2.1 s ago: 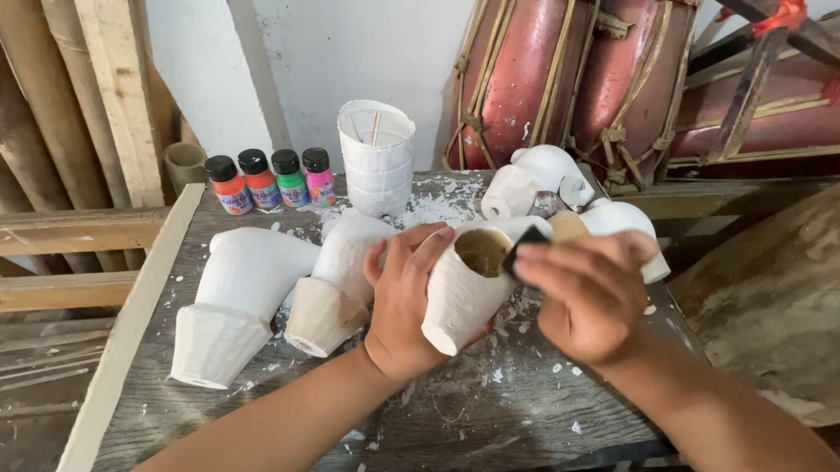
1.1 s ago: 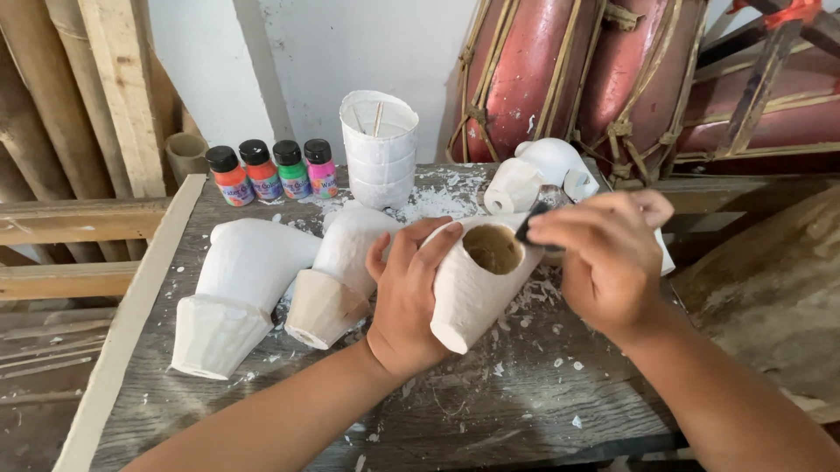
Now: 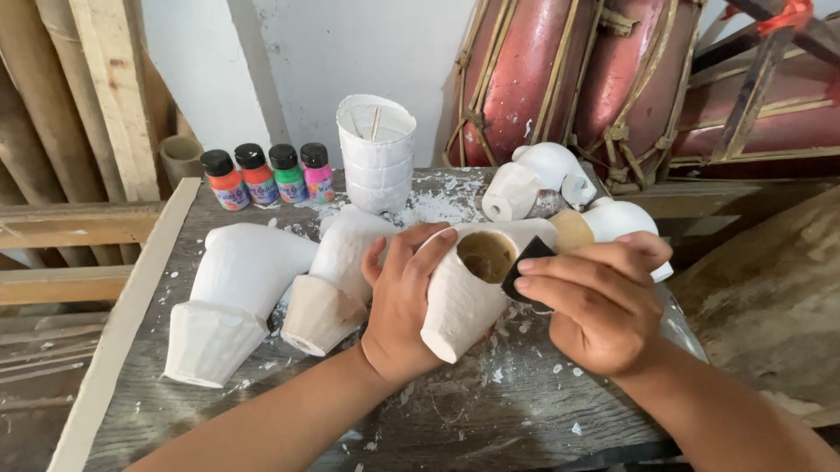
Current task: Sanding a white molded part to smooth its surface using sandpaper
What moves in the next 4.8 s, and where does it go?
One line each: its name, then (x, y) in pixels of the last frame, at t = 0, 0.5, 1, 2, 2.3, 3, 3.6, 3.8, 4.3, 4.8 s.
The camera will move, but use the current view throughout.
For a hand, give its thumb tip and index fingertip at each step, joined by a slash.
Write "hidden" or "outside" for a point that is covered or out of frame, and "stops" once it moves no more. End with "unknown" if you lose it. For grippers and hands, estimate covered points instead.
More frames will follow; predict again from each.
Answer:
white molded torso piece: (474, 283) (472, 279) (465, 267) (487, 300) (478, 278) (465, 283) (505, 284) (491, 291) (469, 295) (483, 305)
small black sandpaper piece: (529, 271) (537, 219) (529, 225) (519, 293) (560, 217) (585, 231) (550, 204) (554, 219) (515, 243) (516, 292)
left hand: (498, 317)/(449, 232) (489, 317)/(441, 230) (489, 294)/(433, 223) (498, 317)/(475, 247) (490, 324)/(448, 225) (488, 260)/(470, 236) (470, 259)/(461, 245) (459, 237)/(502, 248) (427, 242)/(487, 253) (477, 284)/(476, 239)
right hand: (564, 270)/(517, 292) (577, 226)/(532, 233) (565, 230)/(525, 238) (530, 309)/(515, 310) (574, 225)/(570, 213) (602, 218)/(598, 229) (546, 205)/(533, 190) (552, 220)/(540, 204) (540, 233)/(512, 244) (535, 277)/(515, 279)

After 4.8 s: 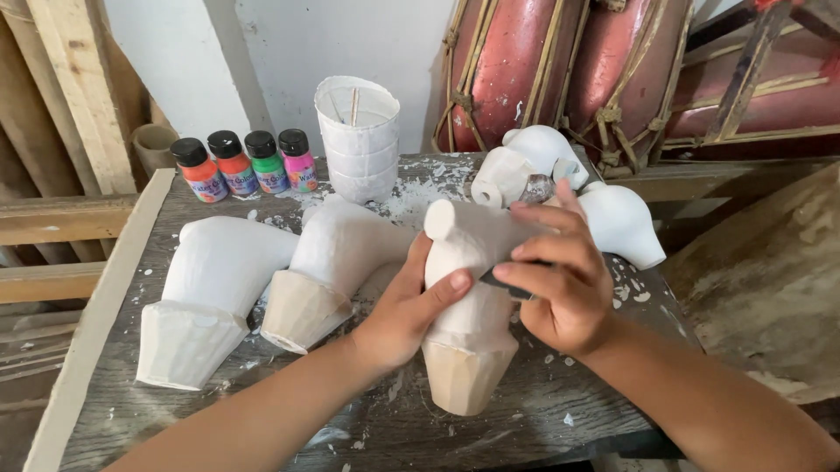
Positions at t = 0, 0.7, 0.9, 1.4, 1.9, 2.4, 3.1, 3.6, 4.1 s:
white molded torso piece: (472, 296) (478, 269) (478, 268) (464, 257) (461, 265) (458, 264) (462, 262) (469, 269) (469, 265)
small black sandpaper piece: (505, 283) (514, 219) (518, 211) (468, 261) (478, 224) (484, 218) (464, 257) (472, 230) (480, 206)
left hand: (465, 276)/(464, 227) (499, 374)/(478, 265) (493, 365)/(458, 259) (469, 347)/(427, 248) (464, 349)/(427, 246) (468, 350)/(417, 245) (462, 354)/(438, 250) (465, 357)/(440, 253) (466, 360)/(448, 252)
right hand: (526, 267)/(505, 269) (519, 217)/(499, 211) (522, 209)/(503, 203) (473, 280)/(461, 271) (503, 230)/(471, 232) (506, 216)/(478, 218) (469, 266)/(455, 275) (486, 234)/(462, 234) (506, 206)/(476, 210)

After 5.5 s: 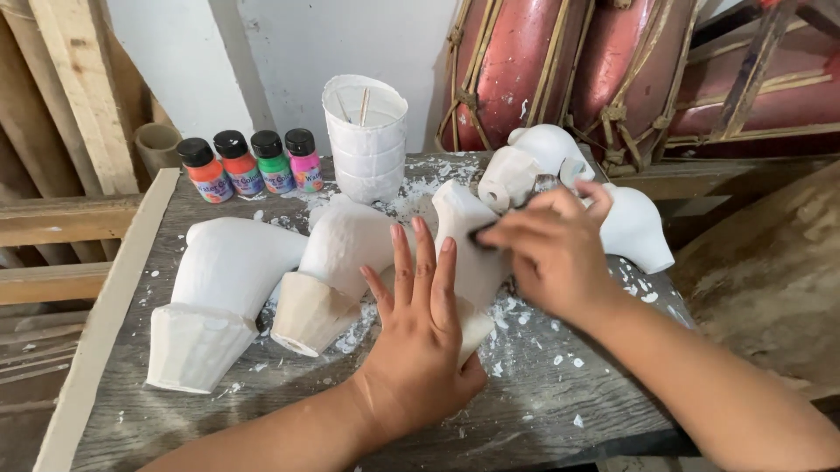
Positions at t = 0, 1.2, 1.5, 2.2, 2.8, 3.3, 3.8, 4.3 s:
small black sandpaper piece: (484, 237) (480, 248) (483, 247) (477, 255) (495, 235) (479, 251) (471, 267) (480, 247)
left hand: (475, 357)/(448, 243) (468, 346)/(418, 289) (467, 347)/(418, 290) (468, 348)/(413, 287) (468, 349)/(410, 284) (470, 346)/(413, 288) (468, 354)/(424, 303) (469, 350)/(427, 304)
right hand: (503, 242)/(480, 240) (508, 249)/(473, 249) (507, 251)/(476, 249) (497, 264)/(471, 259) (521, 236)/(490, 236) (498, 260)/(473, 252) (483, 269)/(465, 278) (495, 250)/(469, 253)

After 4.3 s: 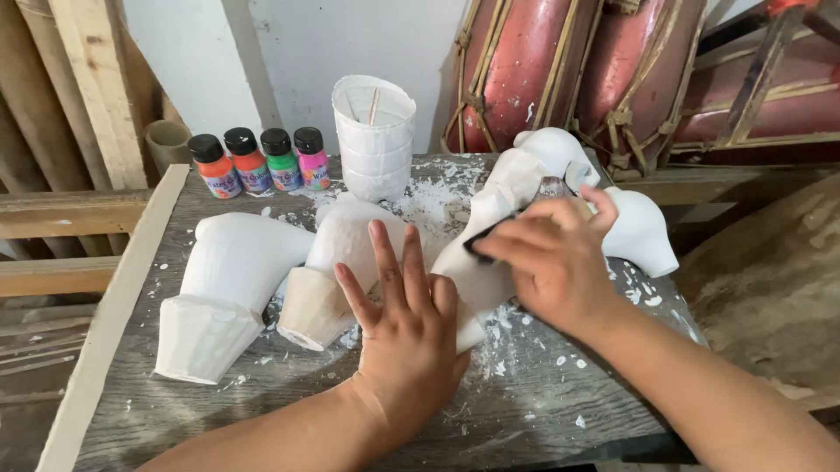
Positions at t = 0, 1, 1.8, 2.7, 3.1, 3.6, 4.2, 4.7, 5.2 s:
white molded torso piece: (472, 270) (479, 265) (480, 263) (481, 256) (479, 257) (456, 264) (459, 266) (451, 265) (450, 264)
small black sandpaper piece: (484, 244) (499, 220) (512, 213) (499, 221) (503, 210) (478, 241) (493, 220) (472, 268) (471, 274)
left hand: (472, 346)/(431, 299) (465, 350)/(434, 294) (471, 343)/(430, 292) (505, 340)/(427, 230) (514, 327)/(451, 214) (489, 323)/(438, 201) stops
right hand: (500, 246)/(474, 249) (531, 206)/(501, 223) (542, 208)/(510, 215) (523, 222)/(499, 224) (527, 212)/(503, 211) (499, 241)/(473, 243) (519, 226)/(491, 223) (489, 274)/(469, 274) (490, 276)/(464, 284)

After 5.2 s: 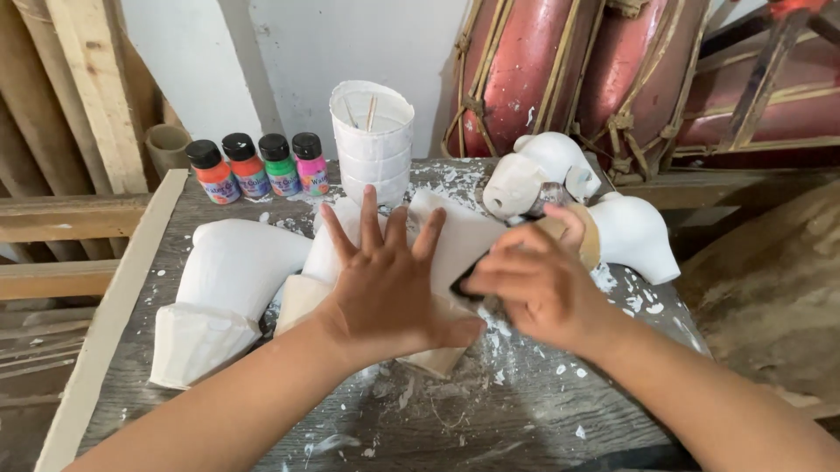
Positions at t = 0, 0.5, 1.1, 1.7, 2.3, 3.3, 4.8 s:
small black sandpaper piece: (469, 283) (496, 230) (490, 235) (479, 252) (541, 209) (456, 287) (475, 240)
left hand: (489, 331)/(436, 206) (493, 329)/(441, 206) (493, 328)/(439, 207) (488, 327)/(436, 206) (487, 328)/(436, 204) (468, 332)/(428, 208) (471, 323)/(430, 204)
right hand: (488, 284)/(461, 293) (515, 239)/(493, 230) (512, 245)/(488, 240) (501, 262)/(473, 259) (544, 211)/(538, 192) (463, 309)/(463, 310) (493, 254)/(480, 255)

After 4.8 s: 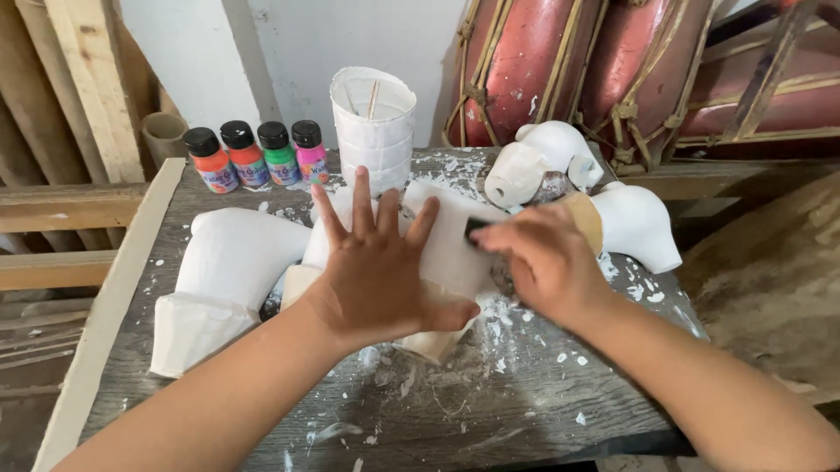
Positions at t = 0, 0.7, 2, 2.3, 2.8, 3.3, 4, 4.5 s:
small black sandpaper piece: (479, 233) (481, 244) (477, 246) (485, 238) (471, 280) (497, 210) (475, 265) (498, 210)
left hand: (474, 317)/(433, 196) (486, 319)/(437, 199) (485, 319)/(437, 199) (491, 320)/(442, 202) (492, 324)/(441, 202) (492, 315)/(445, 199) stops
right hand: (497, 248)/(484, 248) (505, 260)/(481, 257) (503, 262)/(485, 261) (518, 251)/(488, 254) (485, 294)/(473, 296) (528, 223)/(498, 218) (497, 272)/(477, 279) (520, 229)/(498, 216)

